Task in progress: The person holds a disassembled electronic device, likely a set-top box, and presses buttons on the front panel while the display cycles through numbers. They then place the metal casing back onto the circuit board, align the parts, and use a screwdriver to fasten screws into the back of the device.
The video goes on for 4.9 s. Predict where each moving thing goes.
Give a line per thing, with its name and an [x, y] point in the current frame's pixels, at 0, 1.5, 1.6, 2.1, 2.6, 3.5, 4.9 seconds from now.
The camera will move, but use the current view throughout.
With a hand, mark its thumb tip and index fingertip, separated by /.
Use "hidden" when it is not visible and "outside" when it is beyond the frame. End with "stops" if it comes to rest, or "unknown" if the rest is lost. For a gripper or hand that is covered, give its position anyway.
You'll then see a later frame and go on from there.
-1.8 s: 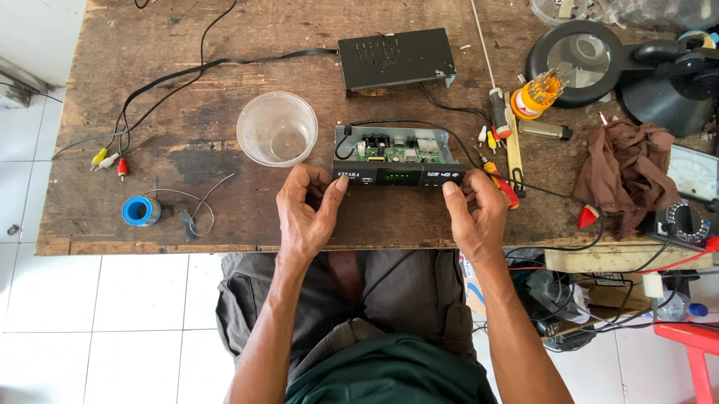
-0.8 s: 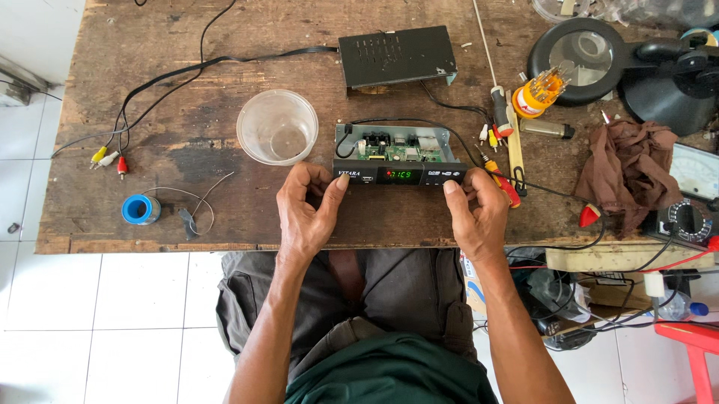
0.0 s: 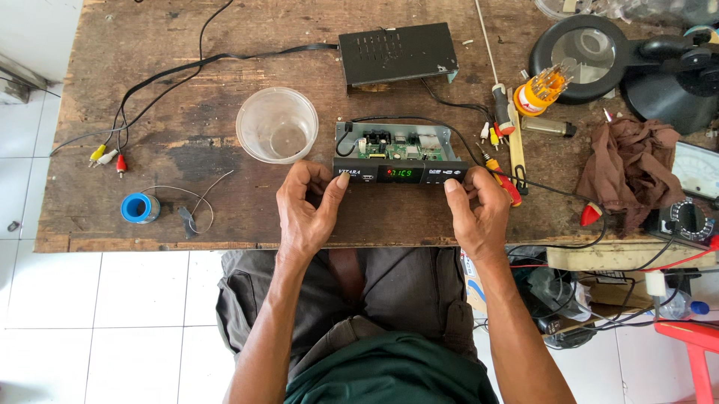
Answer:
right hand: [448, 185]/[458, 195] [442, 182]/[454, 192] [442, 182]/[456, 191] [443, 180]/[463, 172] [445, 180]/[463, 163] [444, 184]/[460, 167] [444, 182]/[459, 178]

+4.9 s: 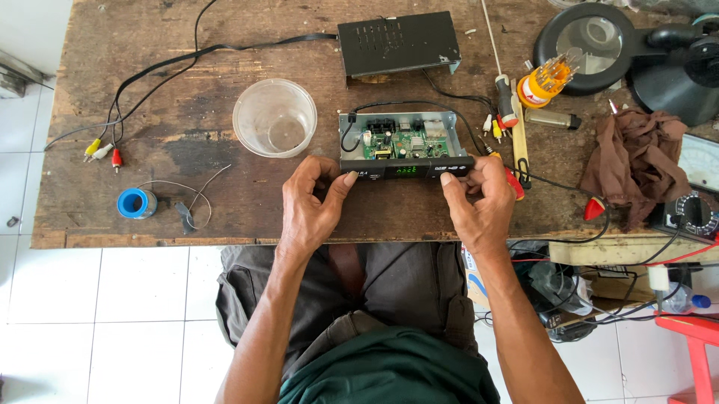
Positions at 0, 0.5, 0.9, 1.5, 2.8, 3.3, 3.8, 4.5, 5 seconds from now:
left hand: [352, 173]/[339, 181] [352, 171]/[339, 179] [354, 171]/[339, 177] [352, 169]/[339, 174] [352, 160]/[336, 167] stops
right hand: [445, 177]/[460, 173] [444, 176]/[459, 172] [444, 176]/[457, 166] [445, 176]/[459, 160] [439, 178]/[461, 149] stops

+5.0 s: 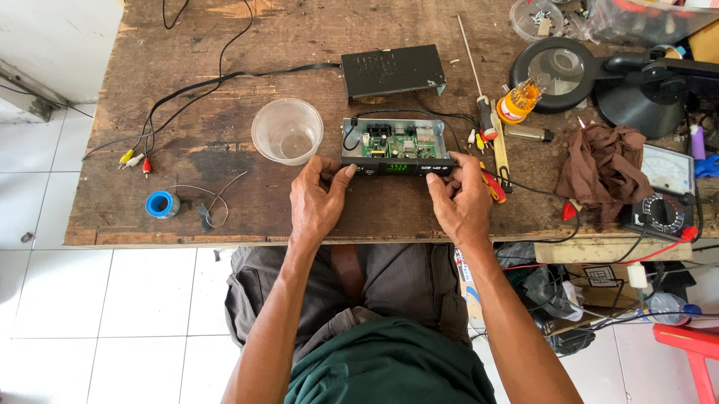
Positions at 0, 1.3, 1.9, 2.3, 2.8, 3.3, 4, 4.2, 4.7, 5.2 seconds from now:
right hand: [431, 178]/[448, 157] [430, 177]/[445, 160] [430, 177]/[443, 169] stops

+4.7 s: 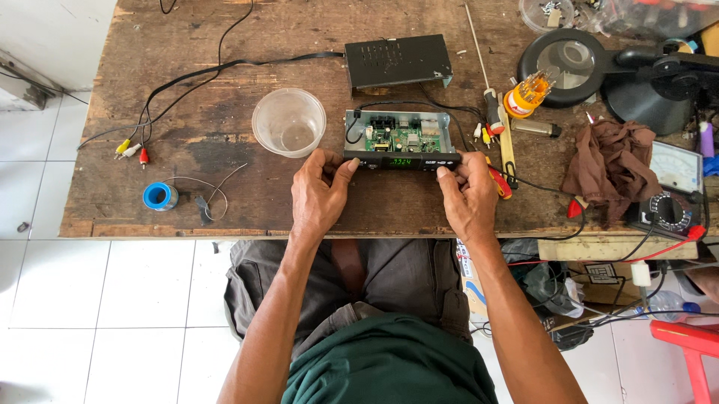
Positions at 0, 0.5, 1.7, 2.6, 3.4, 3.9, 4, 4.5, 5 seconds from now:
left hand: [356, 161]/[343, 168] [356, 160]/[343, 167] [350, 167]/[333, 143] [351, 172]/[344, 141] [350, 171]/[343, 142] [350, 170]/[343, 140] [352, 170]/[344, 140] [361, 177]/[348, 131] [347, 160]/[348, 133]
right hand: [443, 168]/[452, 164] [443, 169]/[451, 166] [443, 176]/[457, 171] [438, 176]/[438, 171] [432, 176]/[438, 165] [433, 176]/[438, 165] [432, 177]/[439, 165] [424, 185]/[421, 173] [418, 181]/[414, 174]

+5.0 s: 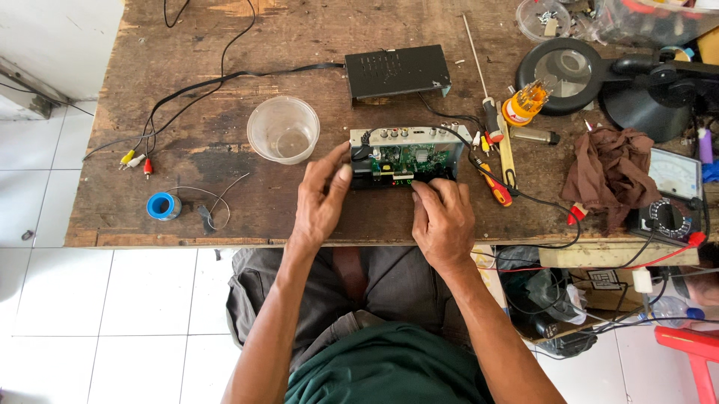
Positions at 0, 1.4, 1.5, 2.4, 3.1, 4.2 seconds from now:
open black set-top box with circuit board: [406, 157] [409, 162] [409, 161] [409, 162] [405, 154] [394, 147]
left hand: [348, 170]/[348, 143] [359, 152]/[354, 134] [358, 153]/[353, 136] [360, 150]/[354, 136] [367, 176]/[340, 141] [351, 173]/[333, 150]
right hand: [418, 190]/[413, 183] [422, 194]/[410, 182] [423, 193]/[409, 183] [420, 200]/[405, 184] [425, 190]/[426, 167] [444, 182]/[463, 147]

